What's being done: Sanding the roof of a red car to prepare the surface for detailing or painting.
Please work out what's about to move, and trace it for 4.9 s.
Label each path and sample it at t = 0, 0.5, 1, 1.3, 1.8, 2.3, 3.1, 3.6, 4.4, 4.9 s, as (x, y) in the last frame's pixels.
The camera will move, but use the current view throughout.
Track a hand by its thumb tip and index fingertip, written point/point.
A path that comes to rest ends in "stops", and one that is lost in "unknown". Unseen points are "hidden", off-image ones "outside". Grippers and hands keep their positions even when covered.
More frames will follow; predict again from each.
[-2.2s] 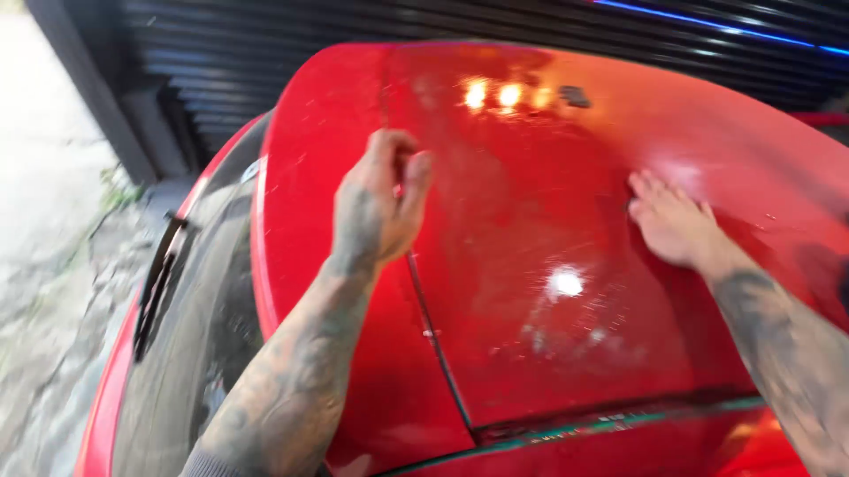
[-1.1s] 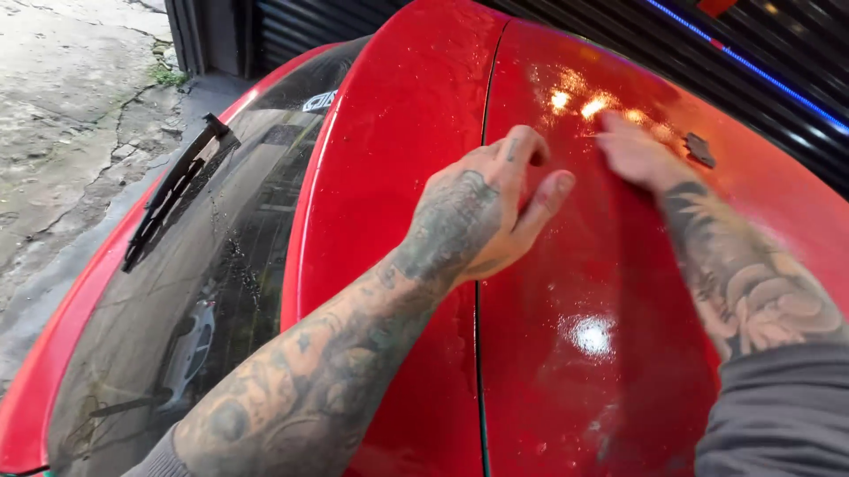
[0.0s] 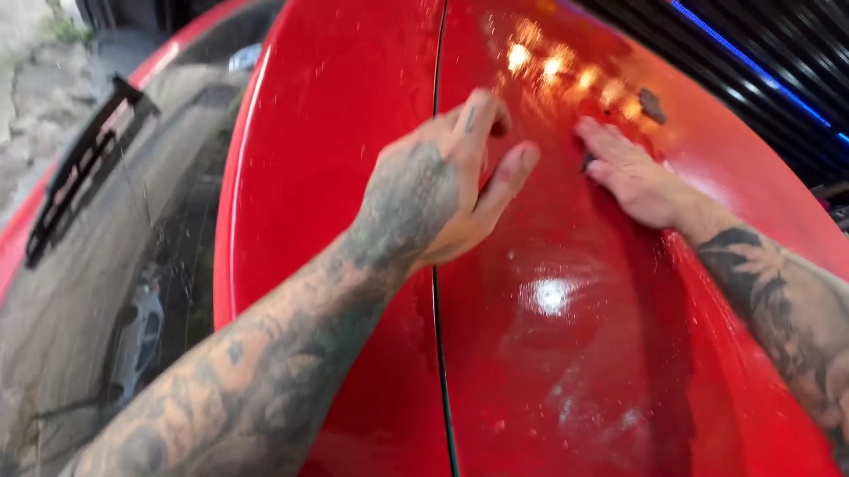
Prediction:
small dark sanding pad with yellow backing: (600, 164) (618, 158) (621, 134) (575, 151) (563, 149) (558, 106) (600, 158) (592, 155) (549, 85) (573, 168)
left hand: (534, 146)/(497, 118) (538, 150)/(503, 120) (531, 147)/(490, 126) (534, 132)/(495, 111) (507, 127)/(472, 102) (509, 125)/(470, 102) (526, 160)/(486, 133) (523, 149)/(485, 131) (521, 131)/(479, 119) (517, 137)/(480, 120)
right hand: (594, 165)/(584, 124) (612, 154)/(601, 116) (607, 128)/(604, 107) (547, 147)/(535, 109) (557, 155)/(544, 117) (541, 113)/(528, 80) (594, 156)/(584, 116) (586, 156)/(576, 116) (540, 84)/(534, 62) (562, 173)/(553, 129)

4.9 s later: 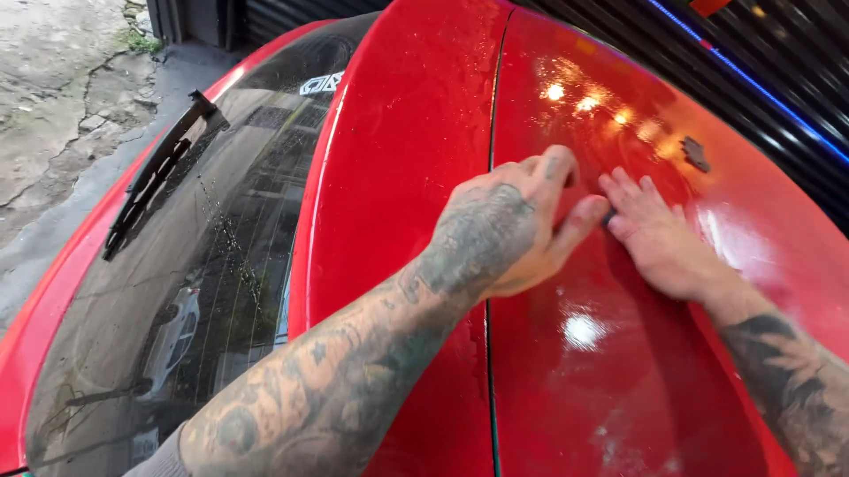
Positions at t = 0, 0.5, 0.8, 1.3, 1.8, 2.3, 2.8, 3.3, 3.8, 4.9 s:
small dark sanding pad with yellow backing: (624, 219) (613, 163) (607, 181) (621, 245) (603, 128) (607, 159) (622, 284) (616, 165) (605, 127) (606, 145)
left hand: (600, 198)/(559, 174) (604, 195)/(557, 171) (604, 205)/(564, 176) (598, 209)/(555, 187) (597, 203)/(551, 165) (589, 214)/(556, 171) (585, 210)/(548, 183) (577, 185)/(542, 162) (580, 205)/(546, 168) (594, 197)/(554, 176)
right hand: (613, 222)/(606, 177) (610, 163)/(603, 132) (593, 164)/(561, 155) (622, 258)/(609, 206) (607, 135)/(605, 139) (584, 153)/(573, 145) (619, 291)/(605, 230) (612, 160)/(599, 140) (604, 123)/(602, 101) (605, 158)/(608, 152)

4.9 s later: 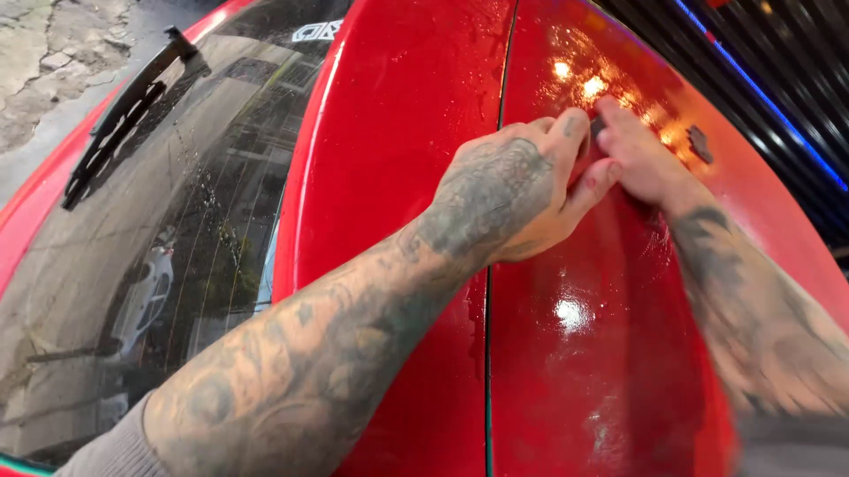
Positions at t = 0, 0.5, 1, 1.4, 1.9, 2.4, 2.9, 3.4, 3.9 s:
small dark sanding pad with yellow backing: (606, 133) (619, 116) (595, 147) (609, 114) (630, 143) (592, 139) (609, 132) (662, 181) (650, 213)
left hand: (610, 178)/(567, 156) (617, 175)/(573, 158) (628, 167)/(580, 152) (622, 167)/(572, 159) (634, 160)/(582, 143) (615, 152)/(567, 141) (604, 147)/(557, 137) (610, 146)/(562, 143) (617, 150)/(583, 135)
right hand: (605, 145)/(608, 140) (597, 112)/(596, 88) (586, 133)/(581, 104) (590, 118)/(587, 100) (622, 134)/(616, 113) (602, 146)/(593, 111) (598, 136)/(592, 111) (644, 187)/(642, 155) (654, 220)/(661, 174)

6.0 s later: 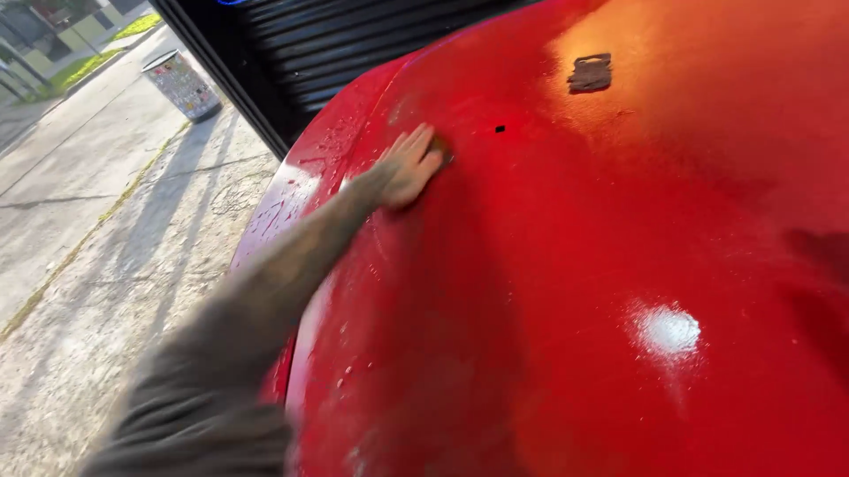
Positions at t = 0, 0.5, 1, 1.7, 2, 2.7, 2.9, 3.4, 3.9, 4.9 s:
small dark sanding pad with yellow backing: (432, 150) (417, 158) (373, 187) (397, 178) (405, 160) (469, 162) (384, 200) (410, 218) (405, 202) (505, 221)
left hand: (423, 151)/(409, 131) (413, 157)/(404, 134) (399, 188)/(396, 162) (398, 173)/(393, 160) (415, 168)/(415, 159) (458, 175)/(451, 156) (442, 187)/(435, 168) (414, 209)/(408, 186) (407, 213)/(398, 201) (495, 233)/(490, 195)

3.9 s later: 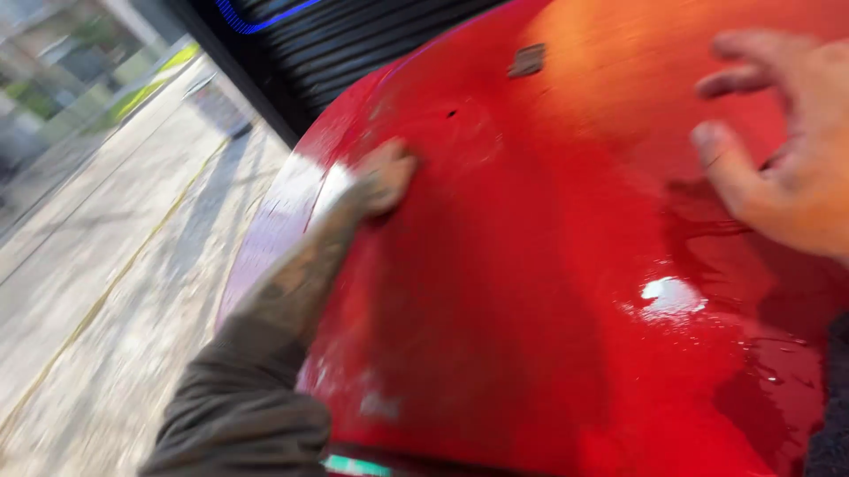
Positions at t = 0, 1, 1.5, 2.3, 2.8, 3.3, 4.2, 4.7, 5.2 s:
small dark sanding pad with yellow backing: (401, 162) (485, 165) (447, 145) (472, 160) (410, 199) (537, 255) (345, 335) (363, 237) (386, 285)
left hand: (402, 171)/(396, 163) (474, 175)/(471, 143) (476, 154)/(476, 136) (477, 167)/(470, 136) (429, 205)/(422, 189) (539, 272)/(526, 218) (353, 352)/(341, 301) (364, 245)/(356, 211) (382, 296)/(384, 248)
right hand: (728, 122)/(756, 52) (679, 124)/(701, 26) (699, 125)/(731, 28) (708, 124)/(739, 17) (735, 94)/outside (703, 114)/(751, 22) unknown

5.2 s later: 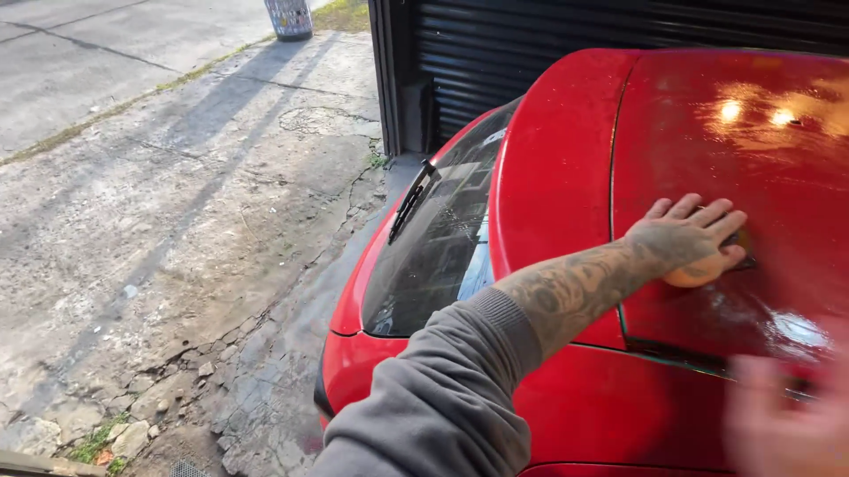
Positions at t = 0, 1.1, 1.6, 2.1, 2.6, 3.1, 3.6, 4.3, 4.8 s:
small dark sanding pad with yellow backing: (726, 246) (650, 275) (682, 271) (678, 218) (713, 127) (720, 102) (729, 73) (760, 96) outside
left hand: (737, 253)/(737, 212) (652, 276)/(695, 255) (673, 265)/(721, 245) (672, 219)/(716, 197) (715, 124)/(749, 114) unknown
right hand: (696, 342)/(780, 303) (556, 360)/(622, 388) (615, 454)/(674, 475) (515, 386)/(541, 399) (612, 181)/(641, 200) unknown

